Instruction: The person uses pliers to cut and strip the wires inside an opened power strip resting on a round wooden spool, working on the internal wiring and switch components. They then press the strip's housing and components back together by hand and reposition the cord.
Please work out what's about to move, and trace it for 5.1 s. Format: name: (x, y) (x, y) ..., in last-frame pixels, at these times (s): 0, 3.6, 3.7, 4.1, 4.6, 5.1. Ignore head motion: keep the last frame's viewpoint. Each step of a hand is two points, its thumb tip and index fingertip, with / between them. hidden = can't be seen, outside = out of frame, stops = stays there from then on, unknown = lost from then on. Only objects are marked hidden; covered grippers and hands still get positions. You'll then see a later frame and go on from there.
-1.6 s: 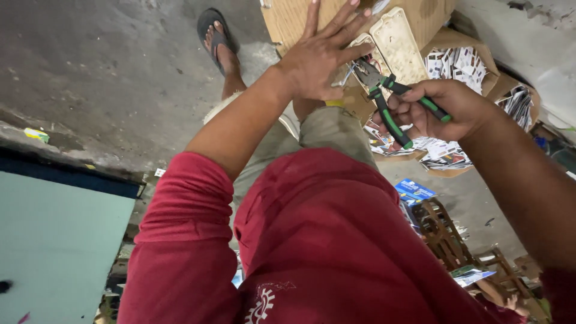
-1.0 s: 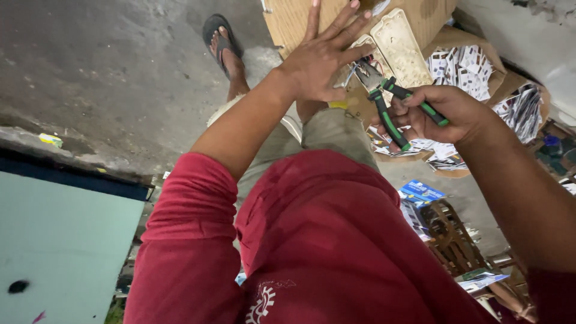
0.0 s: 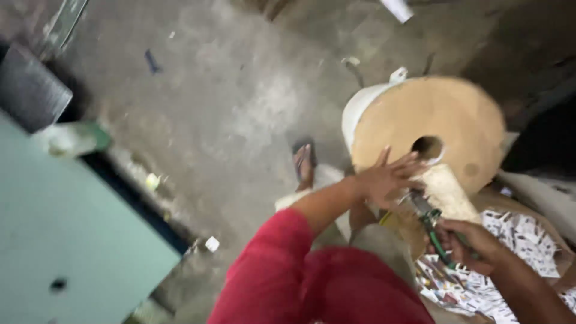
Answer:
green and black pliers: (432, 224) hidden hidden (449, 225) (441, 218) (409, 234)
opened cream power strip: (441, 198) (387, 208) stops
left hand: (398, 215)/(424, 189) (316, 216)/(306, 210) (314, 220)/(308, 216) (319, 222)/(310, 213) (315, 218)/(310, 218) (307, 190)/(299, 179)

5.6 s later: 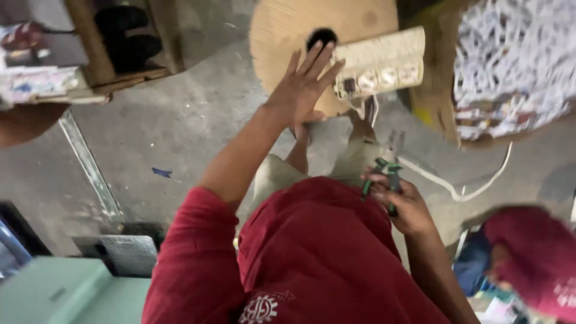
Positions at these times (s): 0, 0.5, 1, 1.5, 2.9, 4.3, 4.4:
green and black pliers: (388, 171) (352, 159) (343, 139) (339, 123) (349, 112) (343, 108) (342, 108)
opened cream power strip: (378, 64) (398, 59) (403, 56) (394, 58) (385, 47) (372, 51) (372, 51)
left hand: (325, 116)/(337, 61) (345, 94)/(371, 37) (348, 103)/(368, 50) (347, 90)/(371, 74) (353, 88)/(372, 64) (349, 87)/(367, 64) (348, 88)/(367, 64)
right hand: (382, 193)/(375, 179) (343, 183)/(339, 166) (327, 157)/(324, 146) (323, 141)/(323, 127) (328, 125)/(333, 116) (322, 121)/(325, 118) (322, 123)/(324, 119)

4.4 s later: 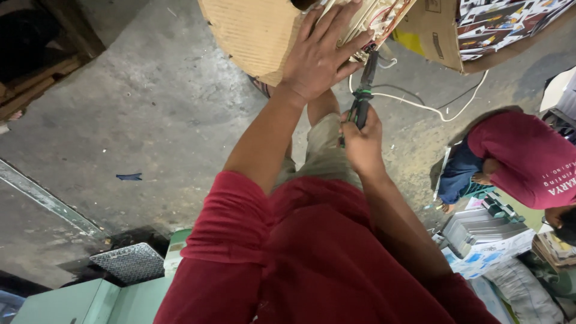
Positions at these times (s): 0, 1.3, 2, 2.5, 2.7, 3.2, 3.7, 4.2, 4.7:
green and black pliers: (363, 95) (381, 82) (387, 75) (391, 70) (399, 66) (402, 64) (401, 68) (383, 127) outside
opened cream power strip: (373, 18) (371, 17) (371, 20) (371, 20) (370, 21) (370, 20) (376, 5) outside outside
left hand: (358, 67)/(371, 31) (357, 57)/(369, 27) (357, 51)/(371, 23) (355, 49)/(369, 23) (354, 48)/(368, 23) (354, 48)/(369, 22) (356, 46)/(371, 21) (358, 49)/(375, 22) (379, 38)/(359, 55)
right hand: (348, 123)/(348, 118) (381, 113)/(390, 87) (392, 95)/(394, 79) (406, 87)/(404, 80) (412, 83)/(412, 78) (418, 83)/(421, 83) (410, 85)/(413, 84) (375, 150)/(377, 133) (431, 39)/(444, 27)

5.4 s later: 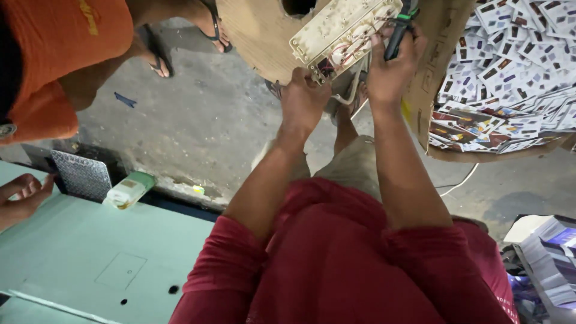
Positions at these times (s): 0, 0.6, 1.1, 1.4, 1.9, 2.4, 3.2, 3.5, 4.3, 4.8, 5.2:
green and black pliers: (402, 22) (404, 24) (384, 81) (347, 111) (345, 109) (349, 120) (247, 144) (284, 139) (263, 112) (265, 100) (267, 96)
opened cream power strip: (347, 34) (344, 36) (343, 36) (343, 35) (344, 29) (345, 16) (388, 68) (388, 68) (302, 31) (294, 31) (295, 32)
left hand: (327, 80)/(310, 75) (324, 85)/(316, 72) (315, 81)/(313, 79) (313, 79)/(312, 74) (322, 85)/(313, 82) (293, 66)/(311, 19) (256, 167)/(245, 158) (222, 137)/(215, 128) (265, 72)/(272, 14) (263, 66)/(261, 7) (262, 59)/(261, 5)
right hand: (376, 38)/(386, 35) (381, 36)/(397, 26) (380, 118)/(373, 99) (353, 142)/(344, 130) (348, 136)/(339, 124) (349, 144)/(346, 127) (268, 158)/(260, 153) (295, 166)/(286, 156) (260, 141)/(255, 123) (268, 127)/(258, 110) (273, 125)/(261, 110)

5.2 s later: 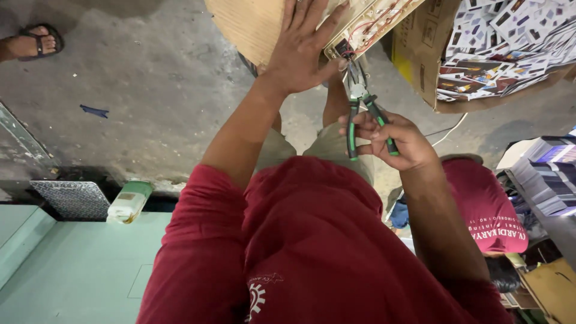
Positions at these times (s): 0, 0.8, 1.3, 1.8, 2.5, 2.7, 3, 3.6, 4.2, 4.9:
green and black pliers: (363, 104) (373, 101) (369, 103) (363, 106) (363, 105) (361, 107) (363, 107) (368, 105) (363, 107) (379, 102)
opened cream power strip: (369, 22) (361, 33) (370, 24) (369, 24) (367, 28) (364, 28) (367, 27) (368, 28) (363, 30) (361, 34)
left hand: (343, 62)/(343, 3) (342, 58)/(341, 8) (344, 62)/(344, 6) (342, 63)/(342, 8) (344, 62)/(341, 5) (344, 61)/(340, 5) (340, 62)/(341, 7) (342, 65)/(341, 8) (340, 65)/(340, 7) (335, 68)/(336, 16)
right hand: (379, 134)/(357, 120) (396, 131)/(377, 120) (391, 130)/(374, 124) (380, 139)/(371, 128) (378, 145)/(355, 123) (377, 145)/(355, 124) (380, 138)/(361, 125) (390, 132)/(372, 126) (381, 137)/(362, 126) (411, 117)/(391, 119)

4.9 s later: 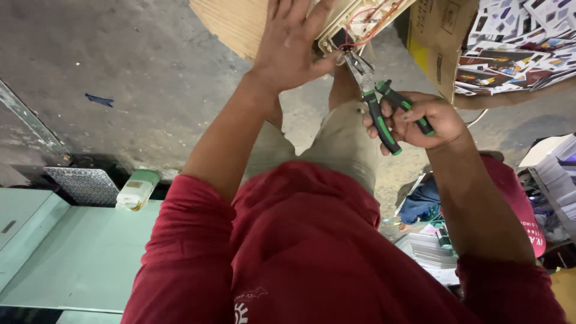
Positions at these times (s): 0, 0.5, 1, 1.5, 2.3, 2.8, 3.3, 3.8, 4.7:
green and black pliers: (378, 96) (380, 94) (350, 104) (345, 99) (319, 117) (352, 106) (352, 96) stops
opened cream power strip: (360, 20) (364, 20) (362, 20) (355, 34) (378, 40) (386, 40) outside outside outside
left hand: (330, 58)/outside (328, 60)/outside (331, 62)/(332, 2) (335, 65)/(336, 1) (364, 45)/(401, 37) (375, 54)/(389, 48) (362, 48)/(386, 28) (361, 49)/(381, 33) (359, 46)/(382, 28)
right hand: (412, 114)/(390, 115) (411, 115)/(391, 113) (351, 140)/(352, 123) (337, 125)/(351, 113) (300, 148)/(308, 127) (328, 131)/(337, 113) (342, 124)/(342, 106) (346, 122)/(345, 104) (334, 123)/(343, 102)

